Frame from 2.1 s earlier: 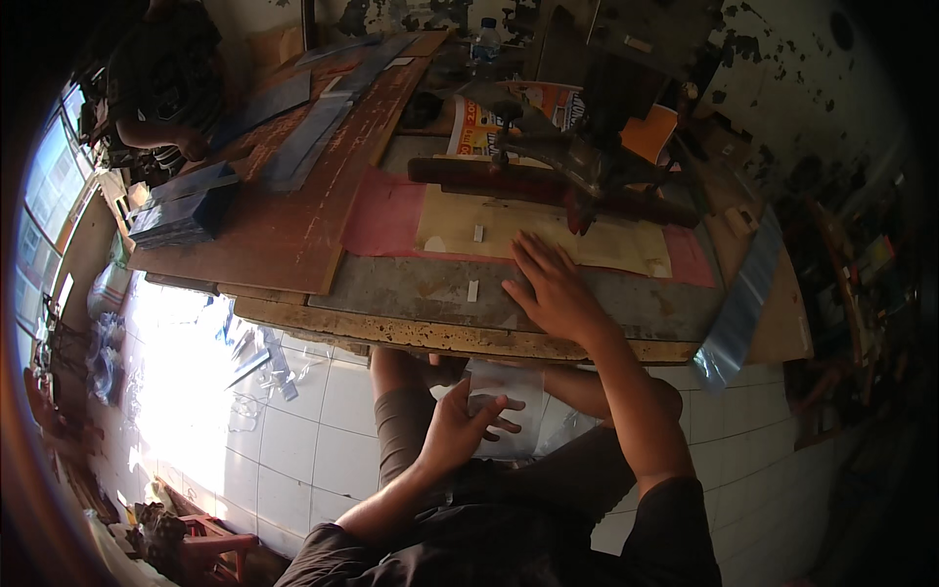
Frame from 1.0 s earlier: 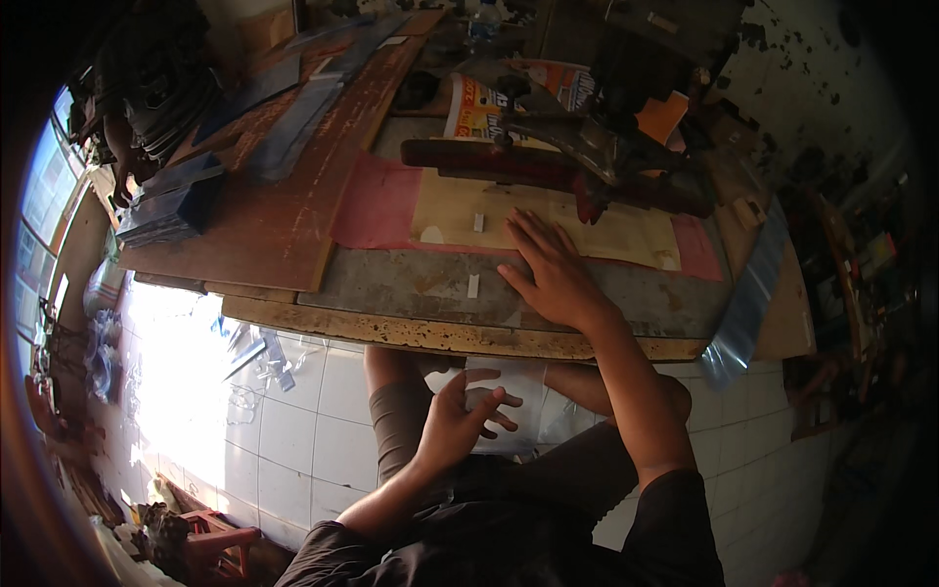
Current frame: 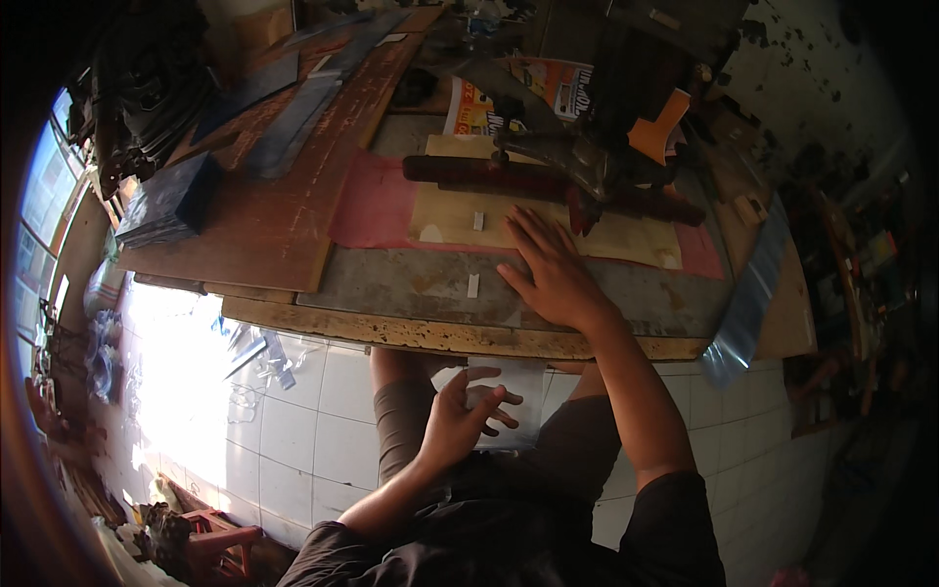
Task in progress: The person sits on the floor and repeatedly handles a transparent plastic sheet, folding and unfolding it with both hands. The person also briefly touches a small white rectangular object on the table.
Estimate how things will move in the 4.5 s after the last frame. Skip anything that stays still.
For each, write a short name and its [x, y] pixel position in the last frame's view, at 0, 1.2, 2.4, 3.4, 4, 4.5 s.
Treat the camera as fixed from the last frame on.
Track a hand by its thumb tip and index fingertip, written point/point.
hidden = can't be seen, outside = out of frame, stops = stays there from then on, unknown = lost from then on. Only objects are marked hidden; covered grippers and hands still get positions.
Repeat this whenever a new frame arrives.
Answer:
left hand: [502, 388]/[496, 377] [502, 391]/[495, 379] [504, 425]/[507, 417] [502, 418]/[504, 415] [502, 419]/[504, 415] [498, 407]/[502, 398]
right hand: [502, 269]/[513, 220] [501, 271]/[514, 221] [552, 370]/[560, 348] [553, 370]/[561, 349] [554, 370]/[565, 348] [559, 325]/[562, 298]

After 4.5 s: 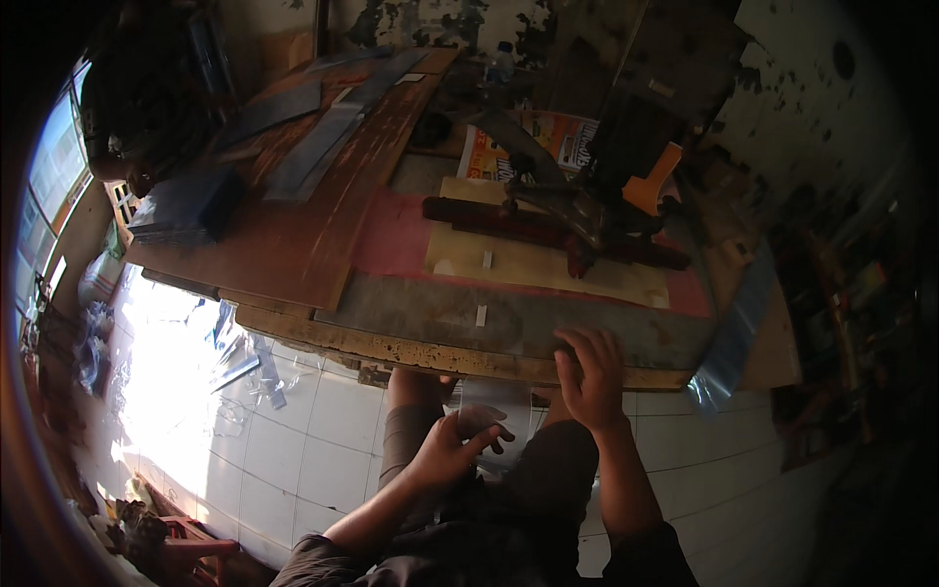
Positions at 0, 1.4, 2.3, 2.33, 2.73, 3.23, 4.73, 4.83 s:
left hand: [497, 429]/[500, 423] [503, 435]/[505, 426] [504, 434]/[507, 426] [504, 434]/[507, 424] [506, 421]/[508, 412] [505, 412]/[502, 404] stops
right hand: [557, 355]/[560, 331] [528, 282]/[526, 255] [525, 300]/[527, 275] [525, 299]/[527, 275] [525, 292]/[526, 266] stops

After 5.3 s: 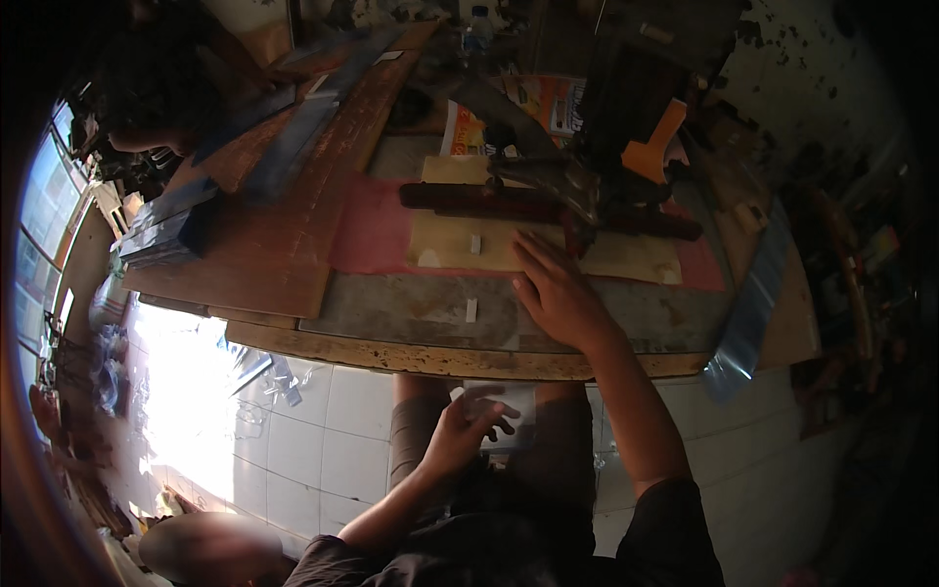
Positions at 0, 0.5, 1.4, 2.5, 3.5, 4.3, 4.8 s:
transparent plastic sheet: [500, 393] [499, 395] [501, 398] [515, 392] [519, 402] [548, 425] [581, 431]
left hand: [501, 406]/[501, 392] [499, 412]/[497, 396] [500, 417]/[502, 399] [506, 430]/[512, 412] [511, 435]/[521, 415] [533, 456]/[545, 436] [539, 498]/[554, 486]
right hand: [518, 281]/[519, 246] [547, 374]/[547, 342] [545, 392]/[551, 369] [541, 306]/[556, 292] [536, 314]/[534, 288] [612, 459]/[592, 472] [633, 412]/[634, 351]

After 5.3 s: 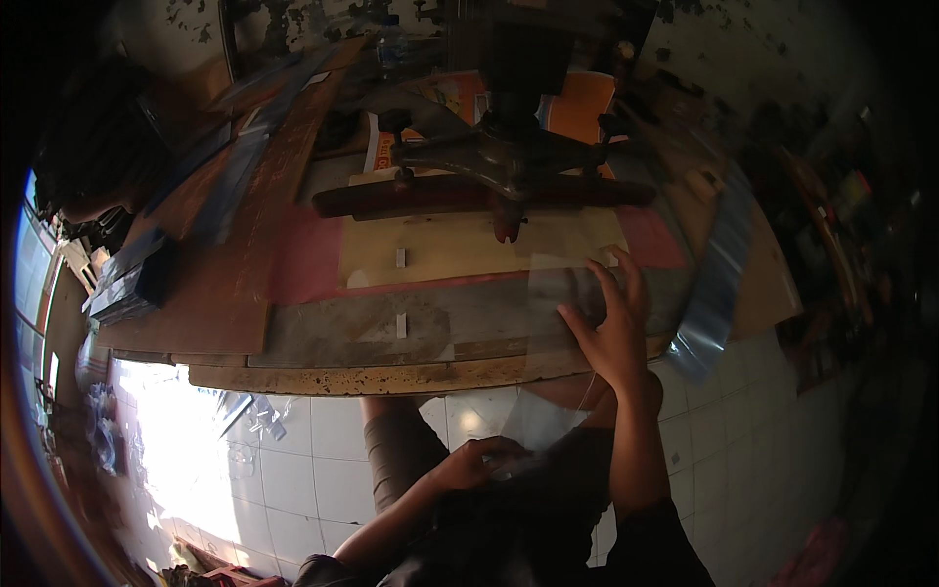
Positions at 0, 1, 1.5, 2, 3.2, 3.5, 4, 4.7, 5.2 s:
transparent plastic sheet: [555, 389] [557, 386] [553, 391] [553, 393] [546, 386] [545, 386] [550, 393] [556, 405] [575, 471]
left hand: [511, 461]/[524, 454] [504, 459]/[517, 454] [498, 466]/[510, 461] [497, 469]/[510, 464] [494, 470]/[505, 467] [495, 470]/[506, 467] [498, 472]/[511, 466] [496, 479]/[507, 471] [525, 542]/[548, 537]
right hand: [570, 307]/[601, 257] [579, 297]/[587, 265] [584, 298]/[589, 275] [584, 297]/[589, 285] [584, 295]/[584, 278] [584, 295]/[584, 280] [585, 295]/[586, 289] [548, 503]/[544, 499] outside

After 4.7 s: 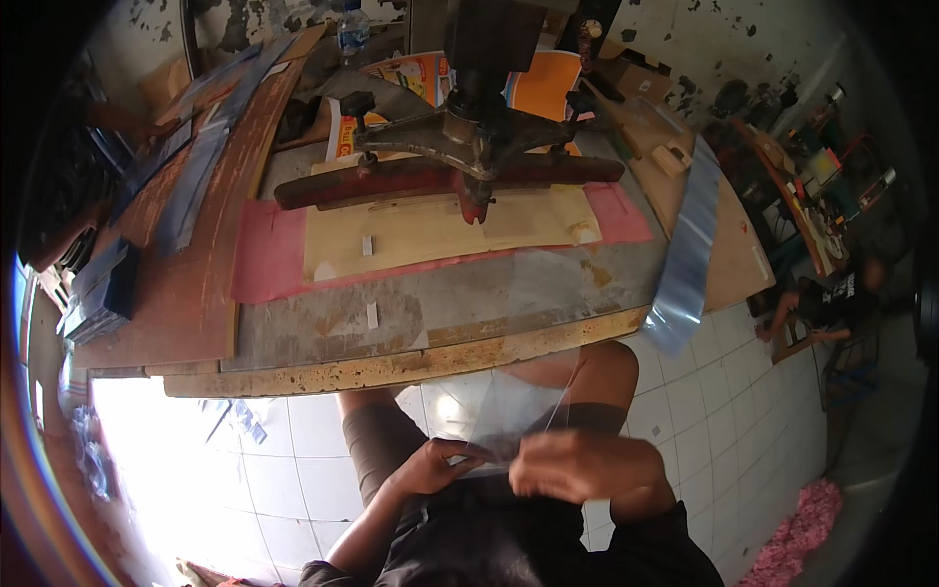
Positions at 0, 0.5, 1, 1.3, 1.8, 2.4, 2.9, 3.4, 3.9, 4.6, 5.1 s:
transparent plastic sheet: [531, 384] [558, 450] [514, 443] [465, 378] [453, 388] [437, 394] stops
left hand: [479, 465]/[489, 456] [517, 526]/[540, 518] [498, 473]/[504, 452] [460, 410]/[460, 400] [454, 417]/[453, 403] [451, 429]/[448, 413] [448, 428]/[445, 411] stops
right hand: [536, 485]/[531, 481] [773, 584]/outside [767, 568]/[756, 565] [487, 291]/[488, 283] [431, 228]/[414, 205] [421, 281]/[425, 240] [409, 277]/[412, 235] stops

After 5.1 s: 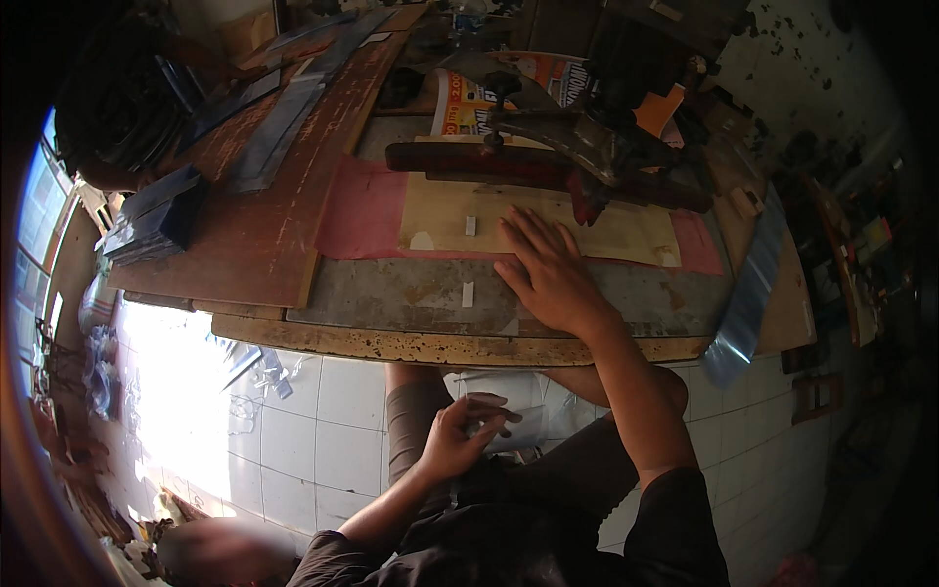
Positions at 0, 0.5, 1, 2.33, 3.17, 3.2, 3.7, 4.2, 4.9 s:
left hand: [501, 420]/[500, 405] [501, 420]/[501, 403] [500, 420]/[499, 404] [484, 411]/[484, 395] [483, 409]/[481, 393] [483, 408]/[481, 393] [485, 410]/[481, 395] [495, 411]/[492, 392] [491, 412]/[491, 395]
right hand: [500, 267]/[508, 223] [500, 267]/[509, 222] [499, 269]/[511, 222] [556, 369]/[581, 350] [554, 367]/[580, 351] [555, 367]/[580, 350] [577, 369]/[587, 348] [521, 208]/[532, 180] [523, 212]/[522, 197]

